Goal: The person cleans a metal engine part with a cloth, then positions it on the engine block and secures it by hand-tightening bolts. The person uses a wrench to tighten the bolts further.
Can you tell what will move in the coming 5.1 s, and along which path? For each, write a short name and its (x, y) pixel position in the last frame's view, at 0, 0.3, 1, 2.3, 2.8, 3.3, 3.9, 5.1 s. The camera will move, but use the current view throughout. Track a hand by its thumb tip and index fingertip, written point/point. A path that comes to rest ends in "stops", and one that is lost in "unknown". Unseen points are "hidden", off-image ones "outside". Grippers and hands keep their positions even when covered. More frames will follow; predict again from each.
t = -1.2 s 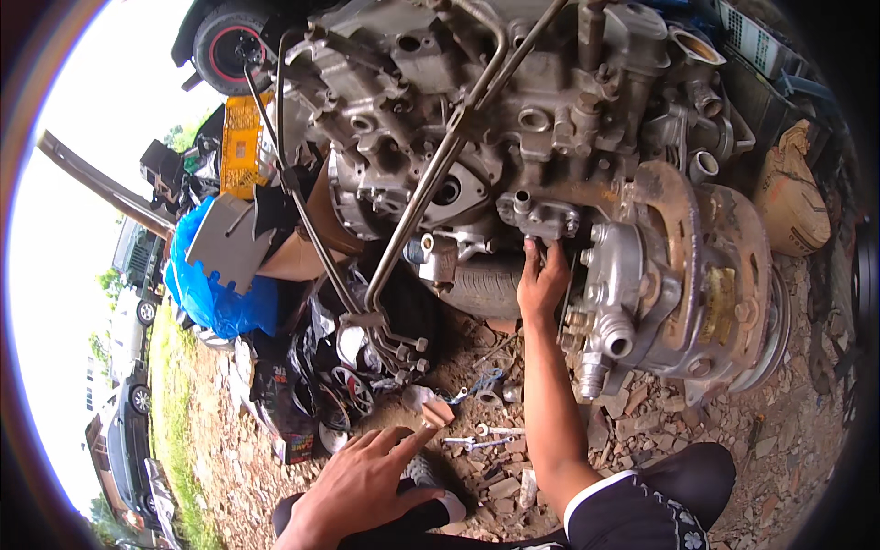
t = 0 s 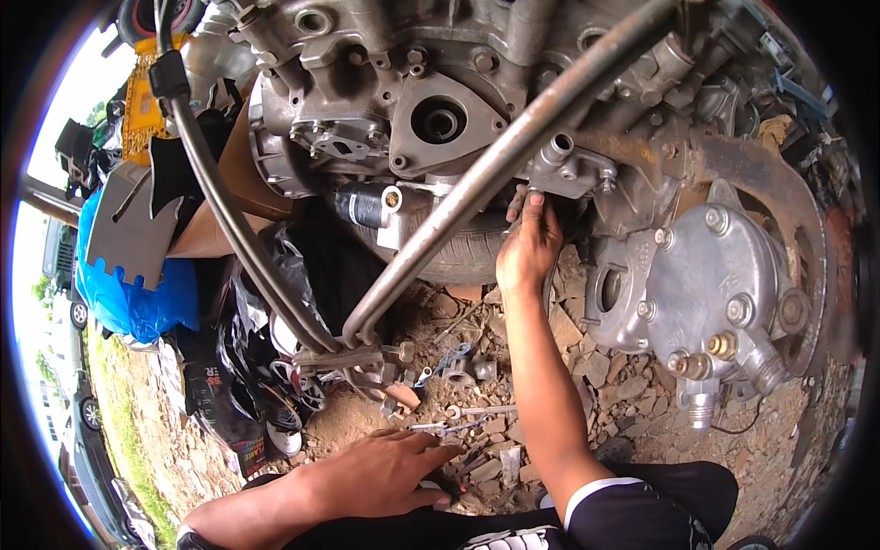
left hand: (444, 492)/(454, 438) (432, 512)/(435, 453) (414, 549)/(420, 479) (450, 548)/(463, 471) outside/(456, 475) outside/(448, 472) (440, 549)/(454, 471) outside/(459, 487)
right hand: (539, 195)/(524, 185) (537, 200)/(527, 193) (547, 186)/(556, 180) (546, 197)/(517, 209) (536, 193)/(543, 182) (537, 191)/(547, 185) (540, 190)/(535, 188) (527, 204)/(496, 212)

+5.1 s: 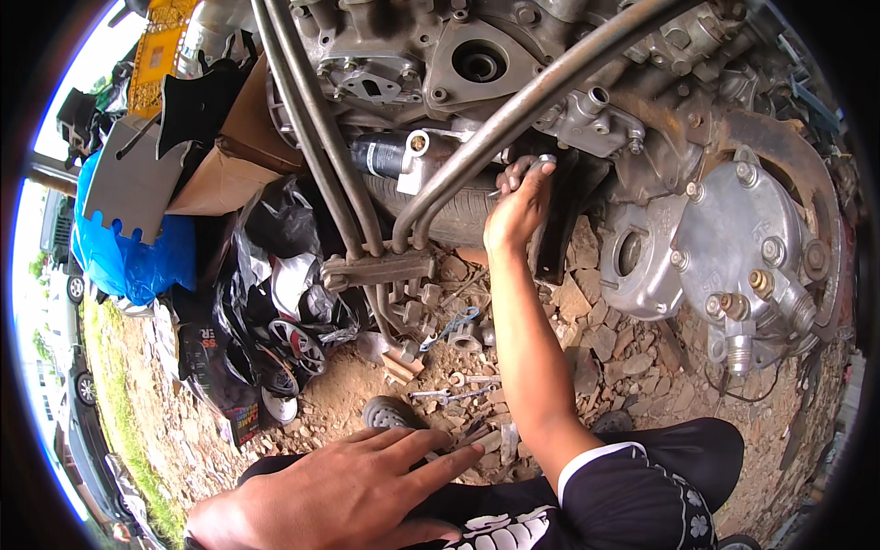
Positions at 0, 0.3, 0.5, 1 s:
small silver wrench: (540, 164) (570, 150) hidden hidden
left hand: (469, 538)/(483, 447) (457, 534)/(472, 446) (459, 537)/(479, 447) (445, 531)/(467, 446)
right hand: (556, 163)/(524, 169) (570, 154)/(563, 154) (572, 149)/(578, 141) (578, 146)/(595, 142)

